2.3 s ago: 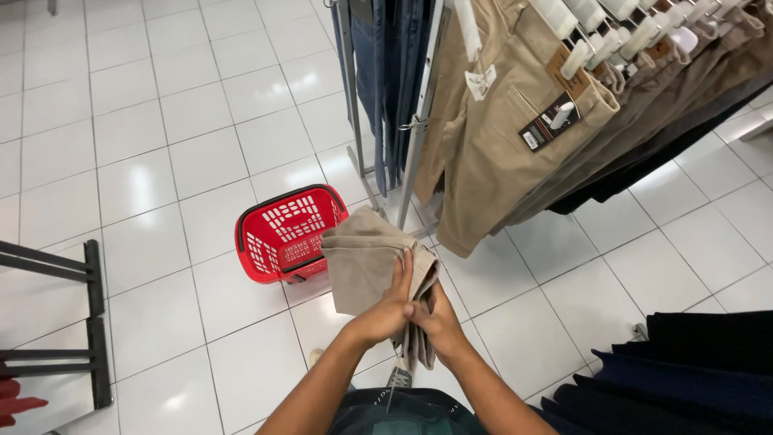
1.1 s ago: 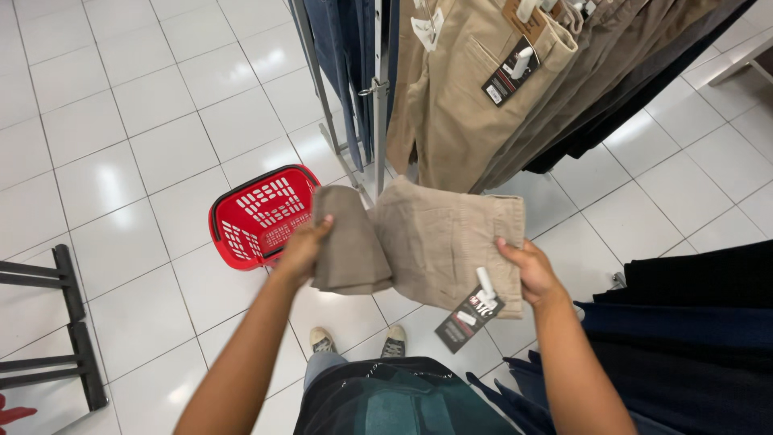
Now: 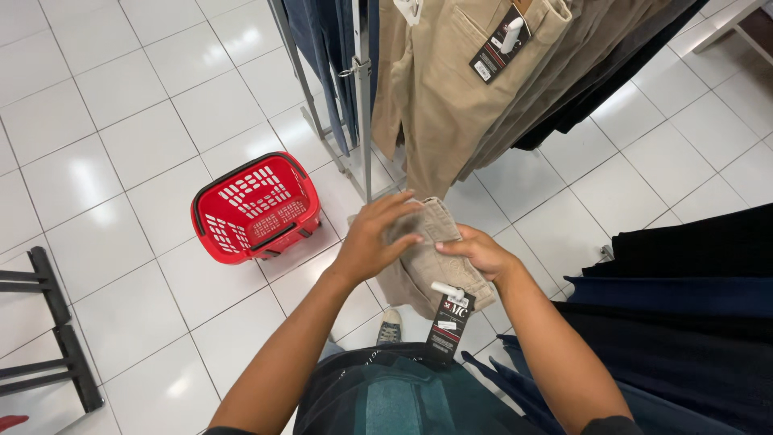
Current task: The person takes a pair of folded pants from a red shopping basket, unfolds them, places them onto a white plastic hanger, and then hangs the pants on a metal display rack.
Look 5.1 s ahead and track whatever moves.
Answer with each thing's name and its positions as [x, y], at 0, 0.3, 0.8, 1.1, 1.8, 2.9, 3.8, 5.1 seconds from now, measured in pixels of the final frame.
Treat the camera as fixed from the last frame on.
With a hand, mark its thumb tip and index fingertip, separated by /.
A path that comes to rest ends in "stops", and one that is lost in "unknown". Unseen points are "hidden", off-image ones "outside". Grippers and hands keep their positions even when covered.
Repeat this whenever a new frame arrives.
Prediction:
beige pants with black tag: [425, 263] [435, 274] [410, 263] [415, 262] [419, 252] [419, 231] [383, 269] [298, 237]
left hand: [423, 243]/[425, 212] [430, 239]/[428, 216] [367, 193]/[368, 208] [406, 227]/[403, 214] [381, 215]/[382, 221] [456, 349]/[436, 230] [364, 315]/[375, 241] [204, 206]/[236, 192]
right hand: [438, 254]/[430, 238] [433, 260]/[423, 242] [432, 257]/[421, 240] [416, 252]/[405, 235] [419, 249]/[409, 230] [422, 226]/[412, 214] [410, 284]/[406, 219] [397, 215]/[404, 220]

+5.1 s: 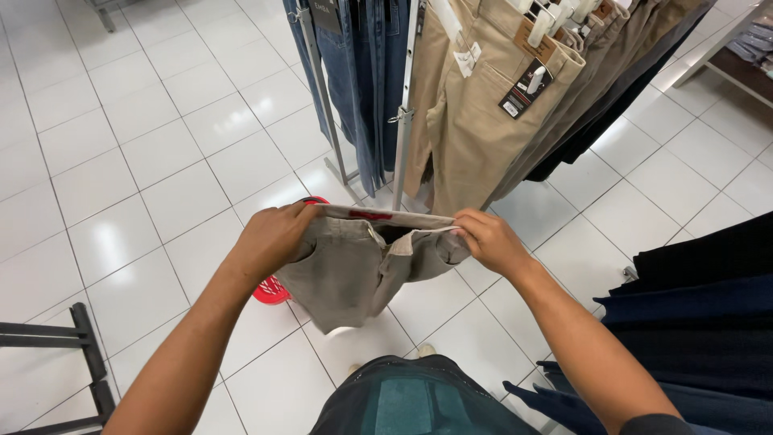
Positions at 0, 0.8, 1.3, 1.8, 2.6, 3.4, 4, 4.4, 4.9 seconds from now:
beige pants with black tag: [368, 260] [402, 246] [362, 276] [369, 276] [362, 263] [347, 282] [311, 284] [295, 295] [325, 324]
left hand: [291, 236]/[316, 222] [337, 234]/[346, 230] [335, 249]/[349, 245] [336, 255]/[323, 258] [355, 243]/[334, 254] [334, 271]/[316, 283] [307, 281]/[295, 279] [279, 281]/[270, 280] [306, 354]/[295, 343]
right hand: [452, 236]/[457, 240] [481, 220]/[503, 222] [413, 251]/[410, 252] [396, 260]/[423, 255] [428, 239]/[437, 231] [351, 260]/[390, 245] [337, 265]/[374, 252] [337, 281]/[363, 259] [354, 323]/[384, 304]

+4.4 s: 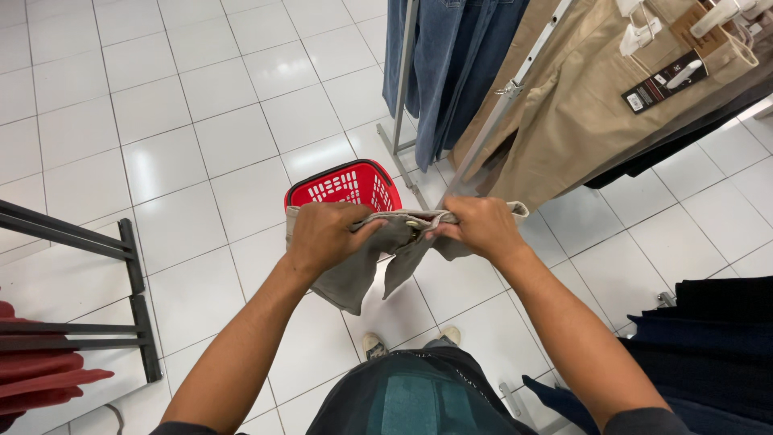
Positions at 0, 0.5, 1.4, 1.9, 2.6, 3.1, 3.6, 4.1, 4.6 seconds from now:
beige pants with black tag: [393, 248] [408, 282] [350, 251] [344, 204] stops
white plastic clip hanger: [632, 12] [632, 12] [632, 12] [632, 12] [632, 12] [632, 12] [632, 12] outside outside
left hand: [381, 230]/[371, 228] [380, 307]/[372, 295] [335, 254]/[322, 260] [311, 177]/[304, 185] [290, 219]/[268, 208] unknown
right hand: [427, 242]/[455, 226] [433, 287]/[463, 275] [376, 216]/[402, 220] [341, 159]/[360, 161] [370, 179]/[374, 170] unknown

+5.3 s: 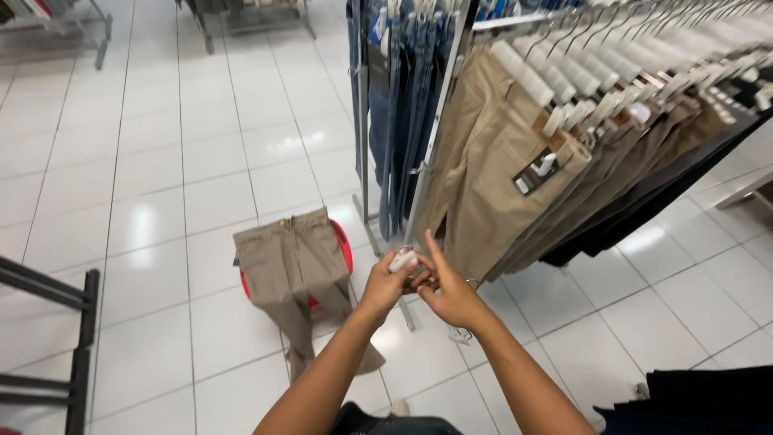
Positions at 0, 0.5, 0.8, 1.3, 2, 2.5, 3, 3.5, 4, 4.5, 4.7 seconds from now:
beige pants with black tag: [294, 272] [294, 272] [294, 272] [294, 272] [294, 272] [294, 272] [298, 270] [299, 274] [293, 272] [267, 249] [269, 258]
white plastic clip hanger: [417, 272] [333, 383] [296, 376] [268, 375] [327, 300] [333, 230] [315, 220] [316, 229] [319, 224] [326, 211] [343, 222]
left hand: [426, 271]/[422, 263] [263, 382]/[280, 374] [220, 405]/[236, 398] [201, 401]/[206, 405] [276, 321]/[267, 316] [274, 254]/[271, 247] [283, 249]/[278, 255] [284, 249]/[281, 254] [264, 265]/[262, 260] [236, 255]/[233, 249] [246, 265]/[242, 258]
right hand: [426, 302]/[431, 242] [386, 381]/[385, 386] [360, 373]/[355, 364] [342, 346]/[336, 353] [287, 327]/[293, 324] [314, 240]/[311, 235] [298, 238]/[296, 237] [298, 244]/[298, 243] [299, 240]/[295, 237] [298, 233]/[300, 233] [309, 239]/[312, 239]

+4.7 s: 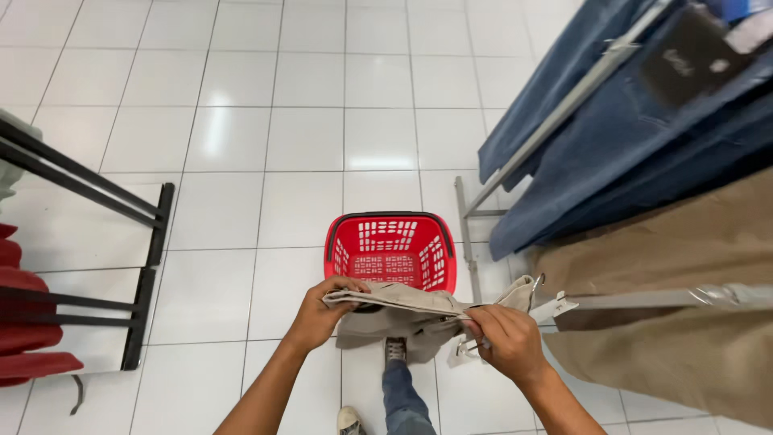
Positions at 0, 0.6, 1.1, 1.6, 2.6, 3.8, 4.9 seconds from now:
beige pants with black tag: [399, 314] outside outside outside outside outside outside
white plastic clip hanger: [531, 317] outside outside outside outside outside outside
left hand: [362, 305]/[359, 294] [536, 404]/[537, 399] outside outside outside outside outside
right hand: [472, 323]/[471, 317] outside outside outside outside outside outside/[379, 426]

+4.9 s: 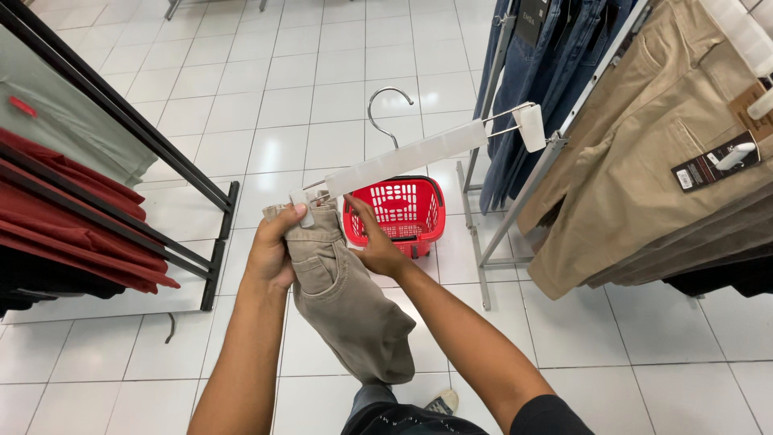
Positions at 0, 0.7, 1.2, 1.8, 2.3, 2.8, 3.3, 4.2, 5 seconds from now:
beige pants with black tag: [350, 296] [344, 257] [382, 247] [410, 254] [474, 294] [530, 314] [513, 318] [493, 310] [557, 335]
white plastic clip hanger: [408, 157] [339, 133] [375, 185] [396, 195] [462, 236] [478, 261] [476, 253] [466, 239] [530, 298]
left hand: [310, 211]/[319, 203] [259, 202]/[265, 193] [292, 216]/[289, 205] [318, 227]/[315, 210] [457, 258]/[455, 222] [504, 262]/[507, 249] [532, 269]/[536, 251] [566, 300]/[551, 275] [547, 297]/[524, 309]
right hand: [340, 261]/[343, 201] [407, 227]/[401, 213] [467, 209]/[466, 189] [494, 219]/[505, 201] [477, 251]/[489, 234] [559, 288]/[560, 273] [561, 288]/[568, 279] [542, 307]/[569, 258] [616, 268]/[628, 241]

